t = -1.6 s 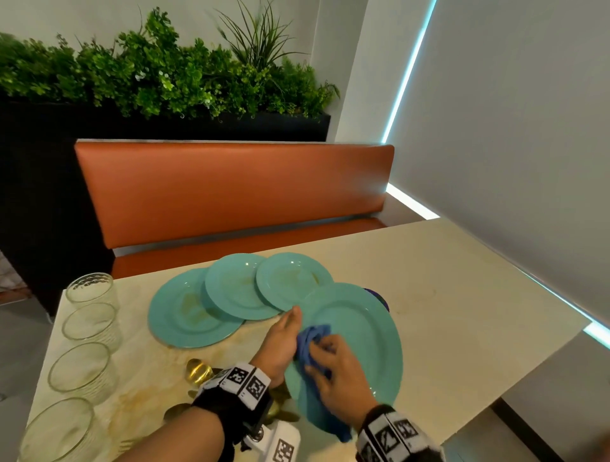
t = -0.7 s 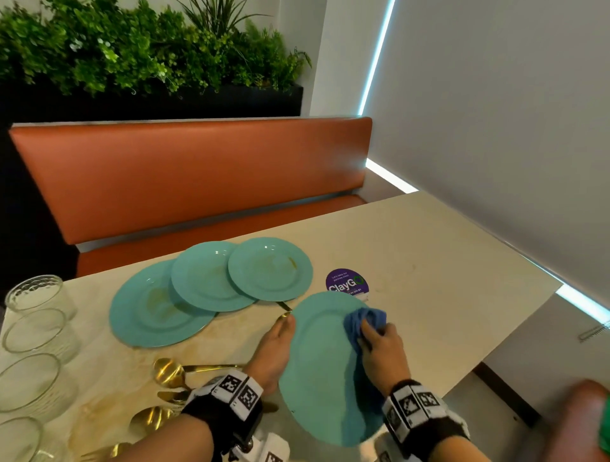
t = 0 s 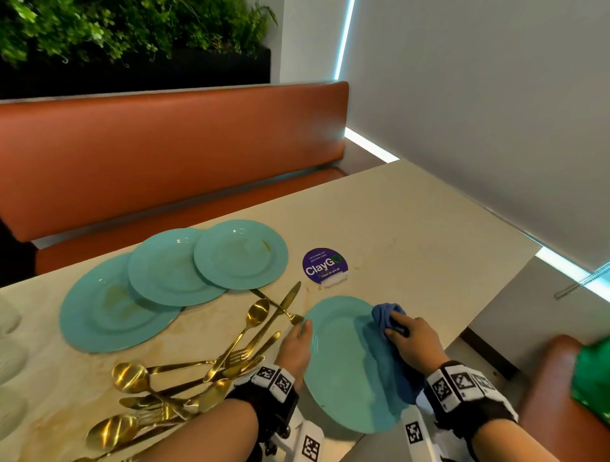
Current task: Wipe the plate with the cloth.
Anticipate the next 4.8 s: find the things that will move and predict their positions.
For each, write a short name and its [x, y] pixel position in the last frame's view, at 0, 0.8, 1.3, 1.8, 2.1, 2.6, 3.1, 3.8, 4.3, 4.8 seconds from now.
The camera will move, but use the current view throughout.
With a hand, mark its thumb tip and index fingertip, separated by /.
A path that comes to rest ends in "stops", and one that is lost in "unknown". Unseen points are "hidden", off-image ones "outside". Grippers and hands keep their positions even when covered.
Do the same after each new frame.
blue cloth: [391, 329] [382, 331] [383, 339] [391, 313] [377, 300] [337, 282] [334, 275] [271, 282] [300, 255] [286, 238]
turquoise plate: [356, 362] [347, 380] [355, 365] [367, 317] stops
turquoise plate: [240, 254] [240, 254] [240, 254] [240, 254] [240, 254] [242, 254] [252, 238] [265, 243] [252, 257] [260, 262]
left hand: [309, 320]/[317, 322] [325, 342]/[314, 337] [329, 327]/[315, 326] [339, 301]/[320, 290] [332, 291]/[317, 284] [227, 274]/[203, 275] [226, 234]/[219, 229] [208, 220]/[214, 208] [195, 223]/[203, 213] [208, 223]/[213, 212]
right hand: [387, 332]/[383, 319] [375, 320]/[371, 309] [378, 321]/[375, 312] [383, 295]/[380, 286] [369, 284]/[365, 277] [323, 264]/[323, 254] [325, 257]/[325, 246] [264, 296]/[265, 292] [290, 263]/[286, 259] [271, 244]/[274, 232]

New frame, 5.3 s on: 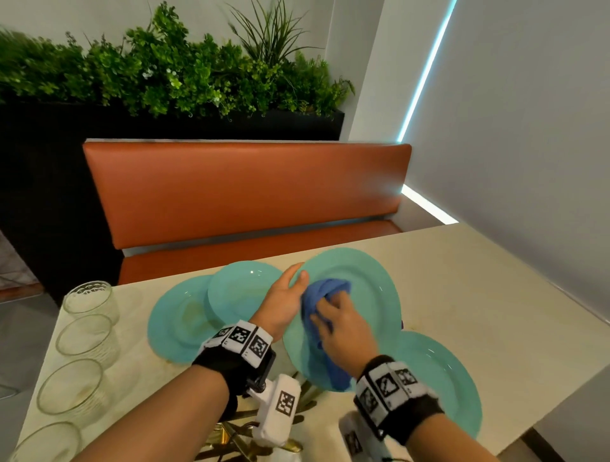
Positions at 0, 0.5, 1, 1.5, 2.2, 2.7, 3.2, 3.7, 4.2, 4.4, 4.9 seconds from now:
blue cloth: [322, 307] [324, 307] [333, 292] [372, 290] [386, 368] [500, 365] [499, 379] [464, 365] [358, 324] [355, 331] [325, 291]
turquoise plate: [343, 317] [344, 316] [353, 332] [364, 331] [386, 330] [436, 393] [427, 384] stops
turquoise plate: [249, 294] [249, 294] [249, 294] [249, 294] [249, 294] [249, 294] [249, 294] [249, 294] [249, 294] [257, 295] [272, 288]
left hand: [306, 271]/[308, 262] [306, 271]/[308, 262] [315, 279]/[325, 277] [330, 272]/[333, 273] [348, 282]/[358, 283] [411, 330]/[406, 340] [402, 353]/[387, 343] [389, 335]/[371, 321] [239, 306]/[234, 308] [239, 309]/[241, 308] [211, 271]/[224, 271]
right hand: [310, 318]/[310, 317] [311, 317]/[312, 312] [325, 303]/[320, 289] [361, 287]/[364, 284] [385, 390]/[382, 380] [492, 346]/[491, 349] [487, 355]/[489, 357] [454, 343]/[451, 344] [345, 304]/[344, 306] [340, 311]/[340, 303] [318, 295]/[320, 285]

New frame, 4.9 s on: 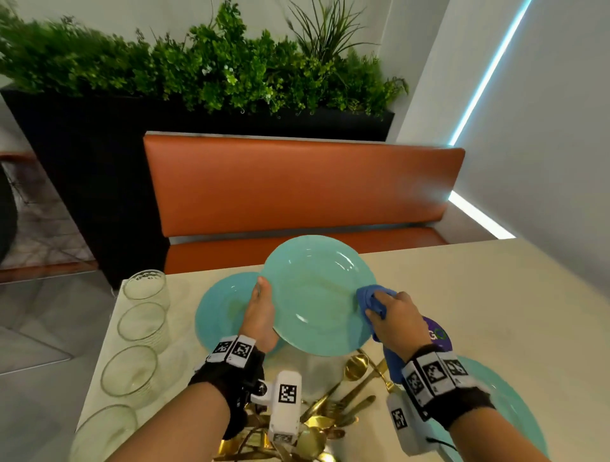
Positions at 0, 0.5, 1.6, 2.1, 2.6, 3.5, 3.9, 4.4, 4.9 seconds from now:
blue cloth: [376, 305] [326, 325] [342, 347] [390, 306] [344, 308] [321, 307] [388, 286] [345, 284] [312, 306]
turquoise plate: [319, 294] [311, 297] [348, 308] [348, 316] [354, 312] [351, 311] [343, 324] [342, 338] [340, 341]
left hand: [263, 273]/[273, 273] [242, 264]/[255, 262] [289, 270]/[302, 267] [290, 275]/[300, 272] [297, 265]/[310, 267] [297, 261]/[300, 260] [285, 271]/[298, 273] [285, 276]/[294, 283] [272, 269]/[302, 292]
right hand: [370, 309]/[371, 297] [312, 338]/[313, 324] [342, 363]/[333, 353] [379, 305]/[377, 299] [333, 312]/[330, 303] [306, 321]/[308, 318] [372, 280]/[377, 272] [338, 284]/[333, 276] [301, 305]/[300, 301]

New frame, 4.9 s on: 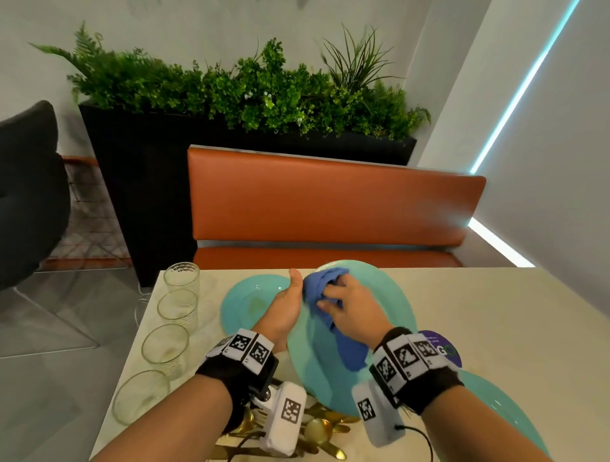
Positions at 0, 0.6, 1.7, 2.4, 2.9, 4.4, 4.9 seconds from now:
blue cloth: [329, 300] [389, 314] [367, 364] [446, 347] [499, 361] [529, 417] [423, 347]
turquoise plate: [352, 335] [353, 329] [400, 328] [470, 383] [489, 406] [485, 430] [485, 430]
left hand: [297, 262]/[320, 289] [308, 276]/[324, 281] [349, 279]/[361, 286] [419, 317]/[427, 327] [442, 333]/[453, 343] [459, 419]/[428, 392] [301, 310]/[290, 310]
right hand: [319, 298]/[318, 296] [386, 320]/[381, 319] [372, 391]/[362, 392] [435, 356]/[431, 352] [483, 365]/[483, 354] [524, 408]/[516, 403] [412, 337]/[408, 331]

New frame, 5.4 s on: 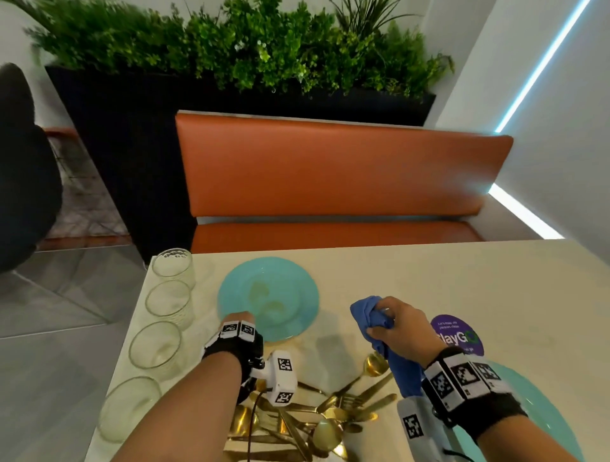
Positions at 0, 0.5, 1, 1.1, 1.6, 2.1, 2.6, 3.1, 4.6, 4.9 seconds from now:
blue cloth: [376, 329] [370, 300] [356, 331] [383, 300] [345, 308] [357, 335] [380, 278] [334, 294] [331, 298] [404, 303]
turquoise plate: [269, 299] [333, 294] [330, 298] [336, 302] [343, 300] [337, 310] [344, 318] [358, 315] [360, 310] [336, 310]
left hand: [254, 331]/[248, 319] [267, 263]/[283, 262] [262, 258]/[281, 256] [266, 258]/[283, 252] [273, 251]/[289, 250] [274, 256]/[294, 260] [292, 253]/[310, 255] [307, 248]/[321, 248] [303, 250]/[321, 256] [278, 252]/[297, 257]
right hand: [369, 328]/[370, 310] [361, 298]/[362, 287] [354, 341]/[350, 333] [377, 304]/[380, 292] [332, 319]/[332, 310] [359, 347]/[356, 341] [370, 292]/[373, 288] [321, 318]/[328, 320] [319, 316]/[324, 312] [394, 307]/[398, 308]

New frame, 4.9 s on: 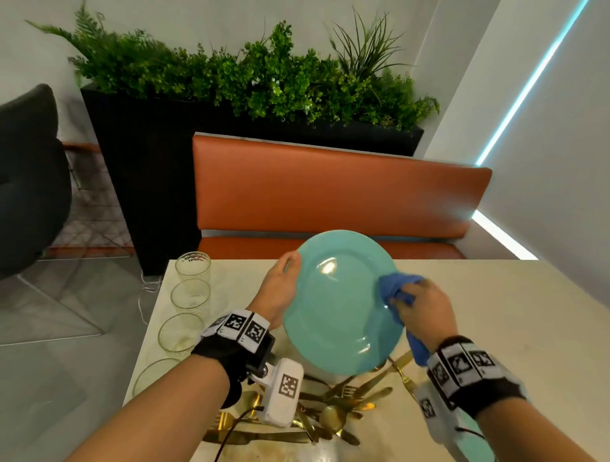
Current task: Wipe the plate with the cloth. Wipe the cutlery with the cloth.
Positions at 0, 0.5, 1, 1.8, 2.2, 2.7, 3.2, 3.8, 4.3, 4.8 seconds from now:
blue cloth: [399, 297] [335, 276] [341, 279] [368, 356] [357, 302] [459, 330] [531, 383] [570, 388] [552, 380] [494, 389]
turquoise plate: [343, 302] [352, 321] [367, 316] [370, 310] [383, 339] [453, 365] [478, 371] [497, 428] stops
left hand: [298, 249]/[313, 254] [308, 253]/[315, 260] [311, 248]/[334, 262] [324, 256]/[336, 260] [340, 277]/[351, 280] [413, 295]/[423, 304] [435, 306]/[437, 316] [468, 389]/[444, 382] [456, 387]/[443, 373] [419, 360]/[404, 349]
right hand: [392, 299]/[394, 303] [333, 279]/[334, 274] [333, 285]/[332, 283] [375, 377]/[370, 380] [354, 323]/[350, 318] [451, 340]/[449, 334] [534, 395]/[523, 383] [564, 378]/[560, 374] [545, 371]/[541, 363] [483, 355]/[481, 356]

